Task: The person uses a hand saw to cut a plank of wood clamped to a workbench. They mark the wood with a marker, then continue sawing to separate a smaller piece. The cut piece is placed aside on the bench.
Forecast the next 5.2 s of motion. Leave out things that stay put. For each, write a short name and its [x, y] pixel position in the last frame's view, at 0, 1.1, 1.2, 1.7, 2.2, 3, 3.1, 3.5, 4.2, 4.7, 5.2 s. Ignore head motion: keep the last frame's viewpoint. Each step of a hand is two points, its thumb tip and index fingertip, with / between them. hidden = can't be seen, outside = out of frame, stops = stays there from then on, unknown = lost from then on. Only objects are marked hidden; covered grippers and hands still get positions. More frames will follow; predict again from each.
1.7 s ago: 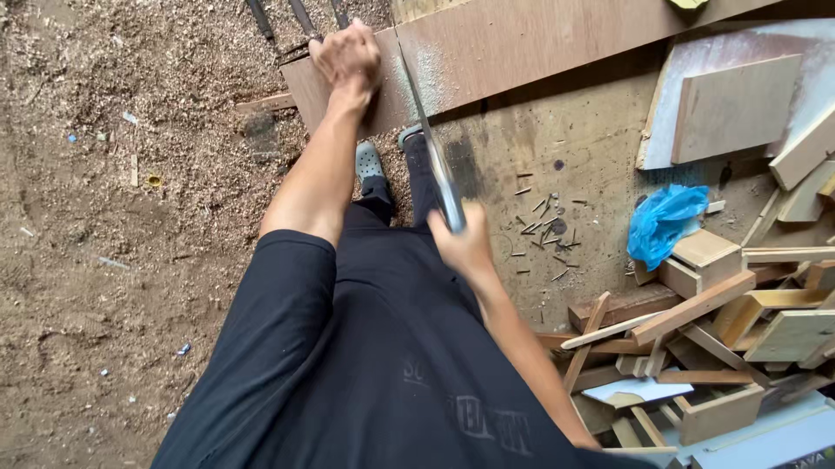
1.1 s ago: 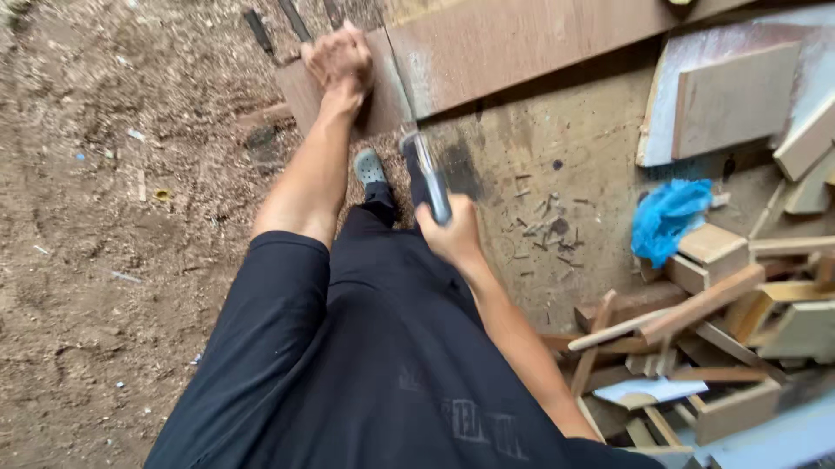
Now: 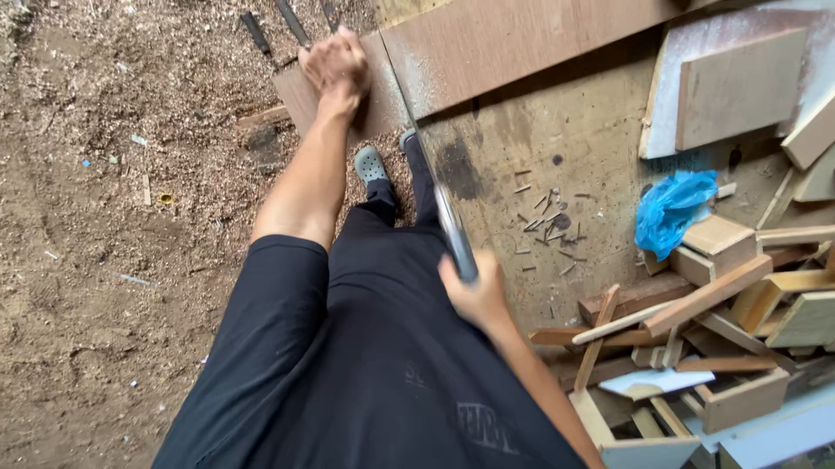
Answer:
hand saw with black and orange handle: [437, 185] [427, 163] [430, 150] [474, 127] [489, 89] [463, 60] [484, 55] [498, 38] outside outside outside
small rectangular plywood piece: [355, 91] [328, 101] [334, 97] [330, 27] outside outside [337, 17] [339, 61] [336, 30] [346, 30] [481, 28]
left hand: [342, 28]/[350, 61] [301, 31]/[318, 62] [302, 23]/[318, 62] outside outside outside outside/[303, 3] [276, 22]/[314, 23] outside/[307, 4] outside [339, 4]/[341, 5]
right hand: [443, 257]/[459, 277] [431, 239]/[447, 254] [434, 230]/[449, 246] [474, 242]/[482, 266] [488, 194]/[496, 223] [467, 179]/[474, 196] [475, 180]/[478, 198] [482, 163]/[490, 184] [429, 35]/[441, 20] outside [512, 58]/[526, 55]

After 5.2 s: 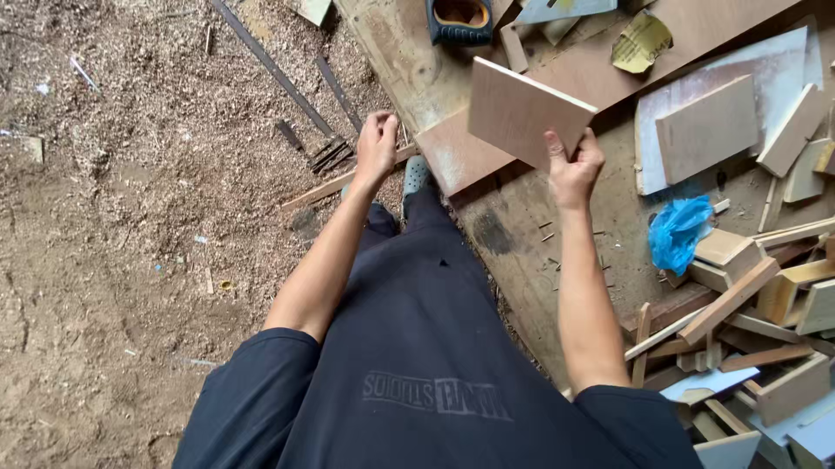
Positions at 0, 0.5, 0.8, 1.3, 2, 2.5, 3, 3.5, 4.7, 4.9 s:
small rectangular plywood piece: [524, 115] [487, 141] [458, 130] [448, 140] [482, 147] [476, 158] [463, 160] [463, 163] [449, 146] [448, 148]
long plywood plank: [620, 63] [620, 63] [627, 61] [613, 75] [600, 68] [600, 68] [600, 68] [600, 68] [594, 71] [602, 69]
left hand: [393, 113]/[390, 112] [441, 135]/[444, 131] [411, 132]/[422, 131] [405, 150]/[410, 145] [441, 160]/[447, 157] [422, 187]/[428, 187] [424, 193]/[435, 187] [427, 192]/[436, 182] [420, 167]/[421, 163] [420, 166]/[421, 162]
right hand: [550, 132]/[558, 128] [522, 152]/[523, 159] [589, 93]/[590, 101] [590, 114]/[582, 107] [510, 185]/[531, 114] [495, 201]/[460, 139] [489, 196]/[440, 139] [490, 197]/[438, 143] [497, 168]/[498, 120] [497, 167]/[494, 124]

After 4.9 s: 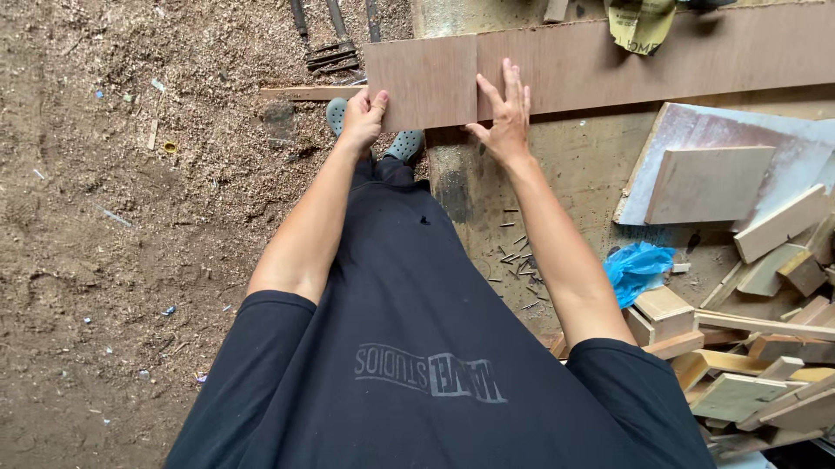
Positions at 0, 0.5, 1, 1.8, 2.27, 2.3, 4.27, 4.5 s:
small rectangular plywood piece: [421, 83] [423, 85] [426, 82] [433, 83] [389, 68] stops
long plywood plank: [613, 63] [605, 67] [617, 57] [595, 47] stops
left hand: [385, 92]/[390, 89] [386, 91]/[380, 79] [391, 89]/[364, 60] [372, 79]/[334, 57] [454, 79]/[453, 27] [458, 83]/[460, 31] outside outside
right hand: [466, 127]/[479, 76] [459, 111]/[477, 80] [465, 107]/[479, 77] [454, 95]/[484, 60] [464, 120]/[497, 94] [464, 122]/[498, 97] unknown

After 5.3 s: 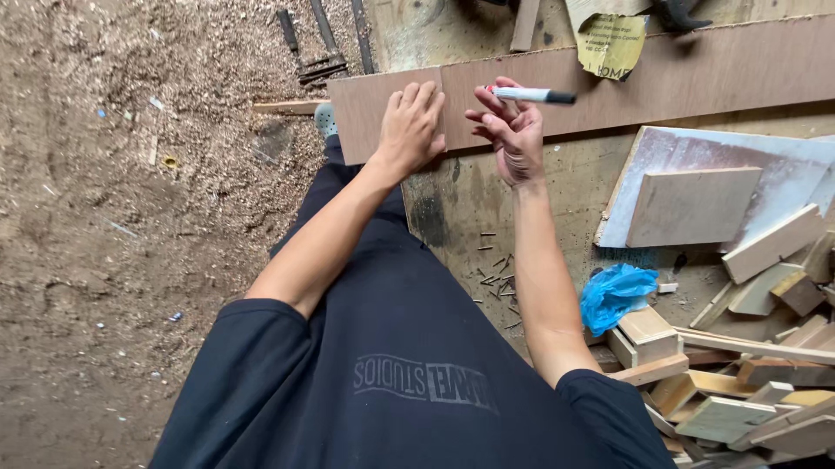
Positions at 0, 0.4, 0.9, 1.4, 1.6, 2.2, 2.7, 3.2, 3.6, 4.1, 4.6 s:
white marker with black cap: [528, 95] [465, 92] [467, 81] [478, 77] [487, 80] [508, 148] [533, 177] [541, 170] [532, 187] [610, 164] [444, 216]
left hand: [436, 142]/[437, 95] [433, 145]/[438, 85] [435, 148]/[437, 85] [438, 147]/[440, 86] [438, 146]/[441, 86] [439, 150]/[444, 86] [436, 145]/[443, 86] [475, 175]/[467, 151] [482, 192]/[469, 181] [423, 170]/[408, 200] [429, 135]/[413, 177]
right hand: [490, 113]/[498, 81] [480, 64]/[466, 68] [464, 62]/[454, 63] [465, 61]/[455, 63] [465, 65]/[457, 66] [470, 128]/[464, 129] [493, 148]/[488, 145] [507, 161]/[514, 137] [508, 152]/[521, 155] [616, 132]/[594, 143] [454, 184]/[450, 168]

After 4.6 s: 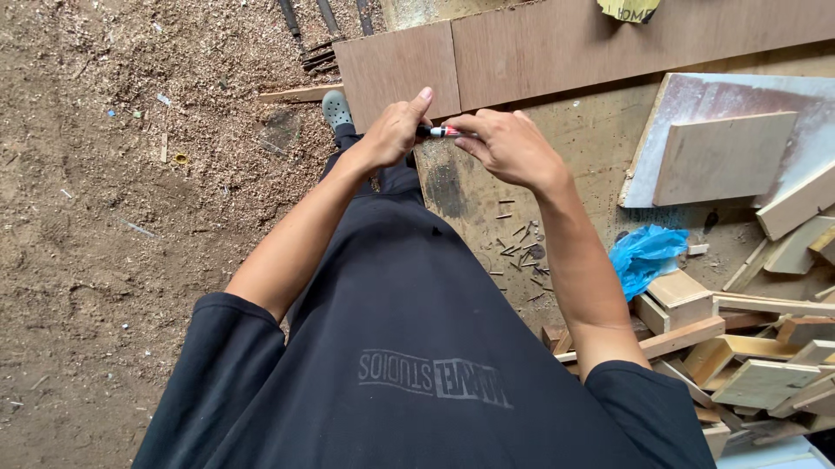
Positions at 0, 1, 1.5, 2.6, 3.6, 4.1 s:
hand saw with black and orange handle: hidden outside hidden hidden outside [521, 13]
small rectangular plywood piece: [398, 77] [398, 77] [398, 77] [604, 146] [627, 145] [627, 145]
long plywood plank: [607, 42] [607, 42] [607, 42] [646, 27] [623, 11] [628, 34]
white marker with black cap: [441, 132] outside outside stops
left hand: [426, 93]/[413, 141] [422, 55]/[416, 60] [388, 78]/[335, 55] [369, 68]/[366, 73] [341, 94]/[344, 98] [346, 78]/[352, 81]
right hand: [455, 142]/[449, 126] outside unknown

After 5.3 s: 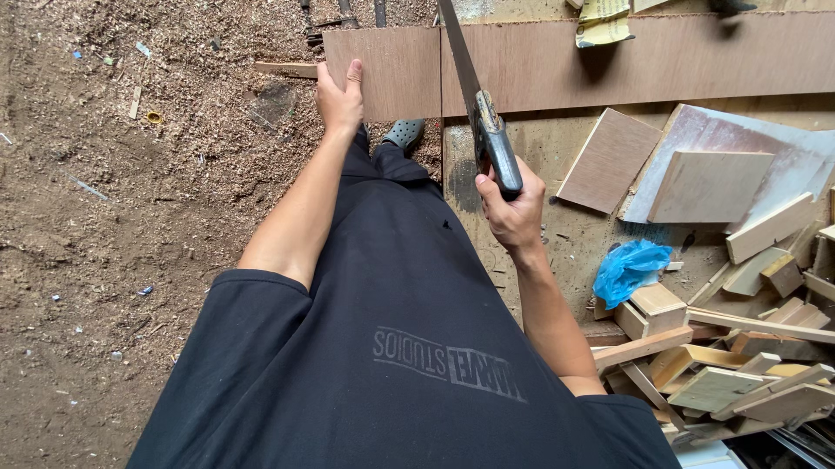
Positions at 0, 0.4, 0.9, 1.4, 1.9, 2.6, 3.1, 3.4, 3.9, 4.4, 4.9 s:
hand saw with black and orange handle: [475, 98] [474, 98] [497, 61] [571, 13] outside stops
long plywood plank: [607, 63] [614, 68] [603, 71] [628, 83] stops
thick pale wooden block: [710, 188] [710, 188] [710, 188] [710, 188] [722, 187] [698, 155] [662, 93] [662, 93] [662, 93] hidden hidden
thin white-stained board: [731, 169] [731, 169] [731, 169] [731, 169] [731, 169] [731, 169] [704, 194] [700, 195] [719, 203] [683, 114] [717, 104]
left hand: [358, 61]/[338, 62] [360, 61]/[338, 59] [352, 62]/[327, 57] [458, 82]/[458, 36] [564, 128]/[593, 98] [595, 141]/[618, 122] [637, 143]/[648, 111] [630, 144]/[641, 107] [638, 143]/[647, 109] [647, 133]/[648, 112] [555, 144]/[550, 135]
right hand: [480, 174]/[486, 184] [481, 177]/[487, 185] [486, 150]/[492, 151] [518, 80]/[562, 53] [652, 153]/[676, 199] [706, 97]/[699, 147] [642, 210]/[625, 236] [651, 218]/[628, 220] [703, 243]/[690, 245] [683, 152]/[691, 168] [624, 67]/[648, 57]

